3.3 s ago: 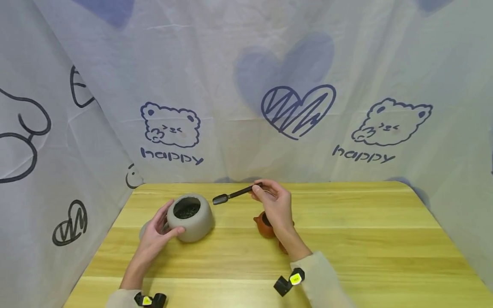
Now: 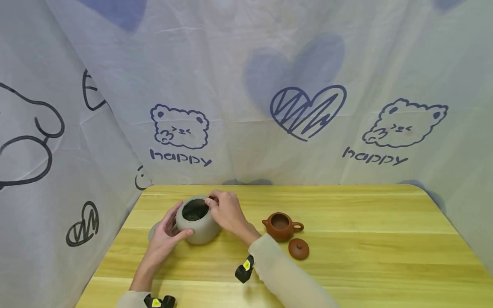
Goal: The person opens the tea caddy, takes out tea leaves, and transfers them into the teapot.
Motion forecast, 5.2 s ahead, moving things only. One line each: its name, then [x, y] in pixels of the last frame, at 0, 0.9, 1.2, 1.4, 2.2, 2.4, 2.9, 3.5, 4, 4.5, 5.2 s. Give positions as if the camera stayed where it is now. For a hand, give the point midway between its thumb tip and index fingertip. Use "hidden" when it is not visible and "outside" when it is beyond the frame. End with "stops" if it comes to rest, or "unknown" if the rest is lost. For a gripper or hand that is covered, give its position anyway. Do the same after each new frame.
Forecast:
dark long-handled tea scoop: [203, 204] [208, 206] [209, 205] [210, 204] [215, 200] [216, 200] [221, 197] [232, 197] [248, 198] [266, 197] [286, 203]
right hand: [207, 198] [214, 196] [217, 194] [219, 192] [226, 188] [227, 188] [231, 185] [243, 185] [259, 186] [277, 187] [298, 192]

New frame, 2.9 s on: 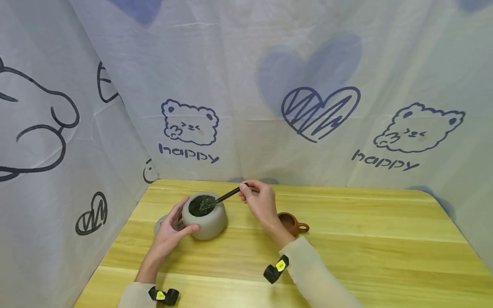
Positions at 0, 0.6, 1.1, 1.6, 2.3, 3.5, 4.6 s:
dark long-handled tea scoop: [228, 195] [239, 195] [255, 197] [273, 197] [293, 204] [307, 215] [303, 213]
right hand: [239, 183] [250, 183] [266, 185] [285, 187] [305, 194] [317, 205] [306, 205]

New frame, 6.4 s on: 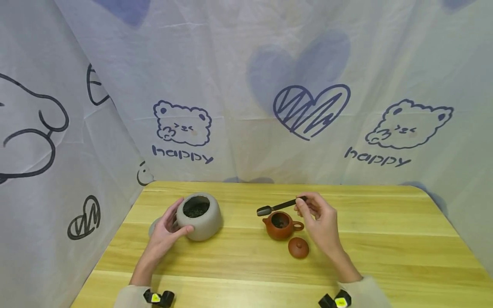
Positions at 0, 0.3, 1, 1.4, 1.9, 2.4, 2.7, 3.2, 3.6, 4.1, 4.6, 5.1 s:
dark long-handled tea scoop: [282, 205] [273, 204] [246, 199] [230, 195] [215, 194] [208, 198] [206, 200] [205, 204] [206, 204] [207, 204] [209, 203] [213, 201]
right hand: [293, 197] [285, 195] [259, 189] [240, 185] [220, 185] [210, 189] [208, 192] [207, 198] [208, 197] [211, 196] [217, 193] [223, 190]

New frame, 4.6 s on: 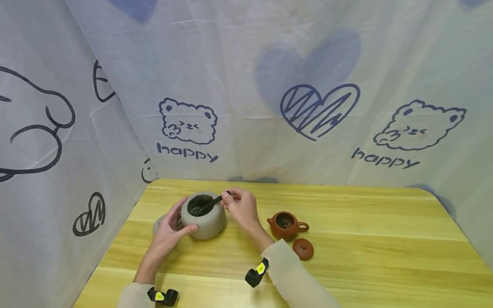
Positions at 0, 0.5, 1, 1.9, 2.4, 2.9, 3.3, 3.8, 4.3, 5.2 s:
dark long-handled tea scoop: [213, 202] [217, 200] [220, 199] [227, 196] [236, 196] [246, 200] [257, 201] [273, 203] [289, 207] [308, 213]
right hand: [222, 192] [227, 190] [231, 187] [239, 185] [248, 186] [260, 189] [271, 191] [287, 193] [303, 197] [320, 204]

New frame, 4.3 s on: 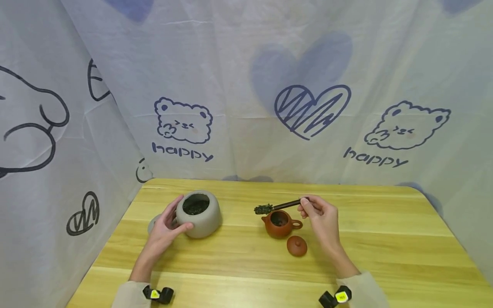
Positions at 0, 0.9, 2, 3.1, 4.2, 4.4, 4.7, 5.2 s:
dark long-handled tea scoop: [283, 206] [302, 212] [297, 213] [294, 217] [330, 218] [335, 220] [340, 225] [338, 226]
right hand: [296, 196] [313, 203] [304, 206] [296, 215] [338, 219] [343, 222] [345, 227] [344, 234]

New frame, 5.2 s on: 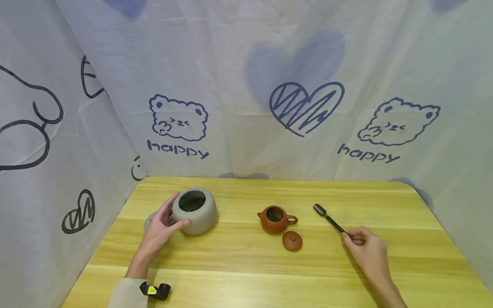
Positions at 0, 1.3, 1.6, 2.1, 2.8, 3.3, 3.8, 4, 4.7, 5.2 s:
left hand: [185, 204] [186, 203] [186, 203] [185, 203] [200, 198] [224, 203] [241, 208] [247, 208] [257, 210] [260, 210]
right hand: [338, 229] [330, 239] [330, 238] [329, 235] [320, 227] [308, 224] [297, 228] [293, 229] [288, 232] [286, 233]

